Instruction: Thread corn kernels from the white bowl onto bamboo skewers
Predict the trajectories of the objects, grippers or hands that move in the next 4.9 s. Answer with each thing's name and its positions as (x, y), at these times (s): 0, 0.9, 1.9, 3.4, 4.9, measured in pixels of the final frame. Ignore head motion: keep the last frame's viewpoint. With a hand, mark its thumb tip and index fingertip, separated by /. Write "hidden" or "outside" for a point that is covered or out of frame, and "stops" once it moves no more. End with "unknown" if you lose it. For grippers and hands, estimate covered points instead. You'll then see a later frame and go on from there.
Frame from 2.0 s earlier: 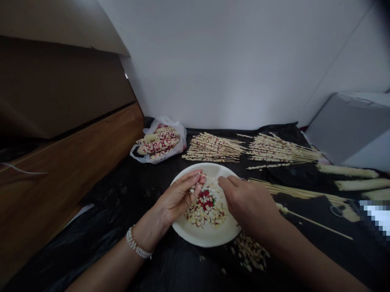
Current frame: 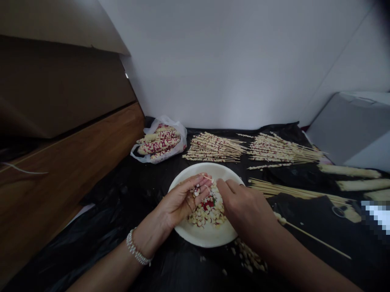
bamboo skewer with corn kernels: (280, 218) (281, 213) (280, 212) (292, 202) (286, 209)
right hand: (231, 194)/(220, 192) (231, 189)/(224, 190) (228, 193)/(221, 196) (237, 196)/(229, 197) (234, 193)/(227, 195)

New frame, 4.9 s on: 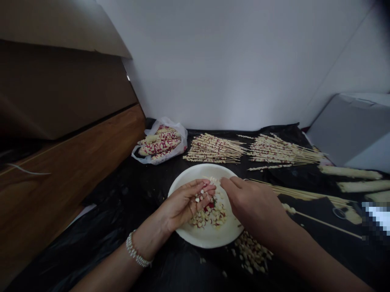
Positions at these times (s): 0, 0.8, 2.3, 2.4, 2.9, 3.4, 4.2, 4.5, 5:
left hand: (205, 186)/(207, 181) (200, 181)/(203, 175) (199, 181)/(202, 176) (199, 181)/(202, 175) (199, 181)/(201, 174) (200, 180)/(203, 172) (199, 178)/(202, 175) stops

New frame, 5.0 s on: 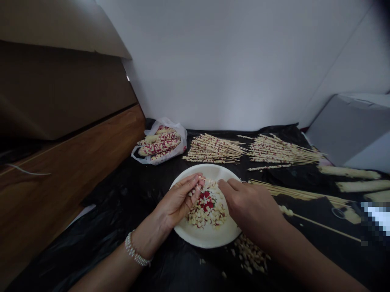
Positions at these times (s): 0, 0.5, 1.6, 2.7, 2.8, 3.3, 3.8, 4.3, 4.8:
bamboo skewer with corn kernels: (283, 210) (282, 213) (281, 215) (290, 210) (292, 211) (298, 212) (286, 212) stops
handful of corn kernels: (194, 191) (196, 192) (199, 199) hidden hidden (198, 195) (190, 191) stops
left hand: (197, 180)/(200, 175) (199, 181)/(202, 176) (206, 183)/(208, 181) unknown
right hand: (231, 194)/(224, 195) (231, 195)/(221, 194) (229, 194)/(220, 195) (233, 187)/(228, 186) (233, 187)/(228, 187) (235, 187)/(229, 186) (231, 192)/(222, 189) (231, 193)/(224, 194) (232, 194)/(224, 196)

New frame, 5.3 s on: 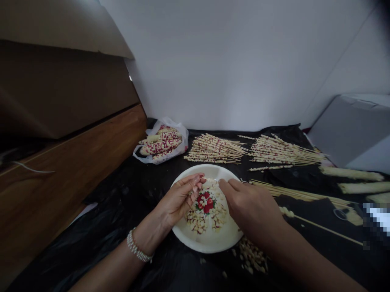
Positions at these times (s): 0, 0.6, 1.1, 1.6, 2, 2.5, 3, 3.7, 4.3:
bamboo skewer with corn kernels: (285, 211) (285, 205) (285, 200) (284, 213) (272, 212) (283, 232) (291, 243) (278, 206) (253, 197)
handful of corn kernels: (193, 191) (195, 192) (196, 192) (189, 196) (189, 196) (190, 207) (186, 214) (189, 198) (185, 181)
left hand: (199, 180)/(202, 176) (201, 183)/(204, 179) (201, 184)/(205, 180) (197, 184)/(199, 177) (199, 182)/(201, 180) (195, 215)/(203, 193) (199, 208)/(200, 194) (200, 186)/(201, 178) (192, 171)/(194, 169)
right hand: (231, 193)/(224, 194) (233, 193)/(222, 190) (230, 191)/(222, 192) (229, 194)/(216, 187) (221, 191)/(211, 185) (223, 204)/(217, 202) (219, 209)/(213, 204) (226, 183)/(219, 179) (221, 179)/(211, 172)

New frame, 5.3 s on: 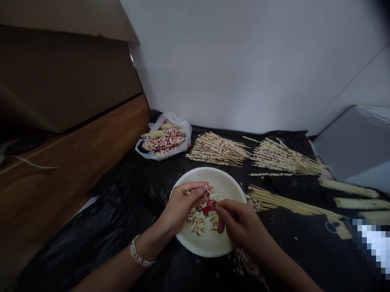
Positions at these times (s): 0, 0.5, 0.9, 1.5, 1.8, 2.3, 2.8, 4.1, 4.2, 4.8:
bamboo skewer with corn kernels: (238, 245) (238, 247) (237, 243) (241, 224) (242, 225) (239, 220) (226, 223) (276, 211) (277, 214) hidden
white bowl: (208, 212) (208, 212) (208, 212) (208, 212) (208, 212) (208, 212) (208, 212) (208, 212) (208, 212) (200, 196)
handful of corn kernels: (191, 192) (191, 193) (192, 195) (197, 195) (200, 192) (187, 182) (198, 193) hidden hidden hidden
left hand: (206, 189)/(208, 185) (210, 189)/(209, 185) (211, 190)/(210, 185) (202, 183)/(205, 182) (202, 182)/(207, 179) (185, 169)/(193, 167) (195, 174)/(201, 180) (209, 191)/(217, 186) (207, 195)/(216, 193) (203, 206)/(202, 200)
right hand: (216, 207)/(216, 223) (216, 208)/(216, 223) (216, 204)/(212, 216) (223, 210)/(218, 209) (223, 207)/(222, 219) (244, 233)/(234, 226) (238, 241)/(228, 232) (242, 196)/(239, 191) (241, 197)/(242, 187) (230, 181)/(228, 170)

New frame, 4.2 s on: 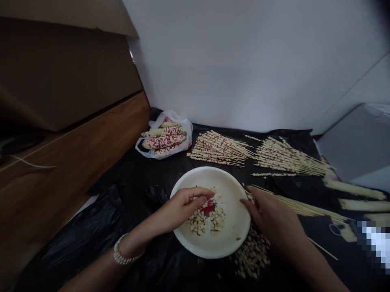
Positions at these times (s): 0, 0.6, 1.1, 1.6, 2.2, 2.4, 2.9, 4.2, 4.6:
bamboo skewer with corn kernels: (283, 218) hidden hidden (261, 188) (264, 194) (267, 194) (275, 204) stops
white bowl: (211, 212) (202, 198) stops
left hand: (210, 198)/(219, 196) (205, 209)/(204, 203) (218, 211)/(223, 210) (212, 179)/(216, 176) (207, 179)/(210, 175) (206, 179)/(208, 175) (206, 176)/(206, 174) stops
right hand: (244, 200)/(245, 189) (233, 183)/(231, 171) (233, 182)/(231, 171) (239, 173)/(237, 175) (236, 178)/(230, 183) (235, 181)/(225, 178) (233, 190)/(219, 186) (231, 190)/(219, 184) (231, 189)/(219, 183)

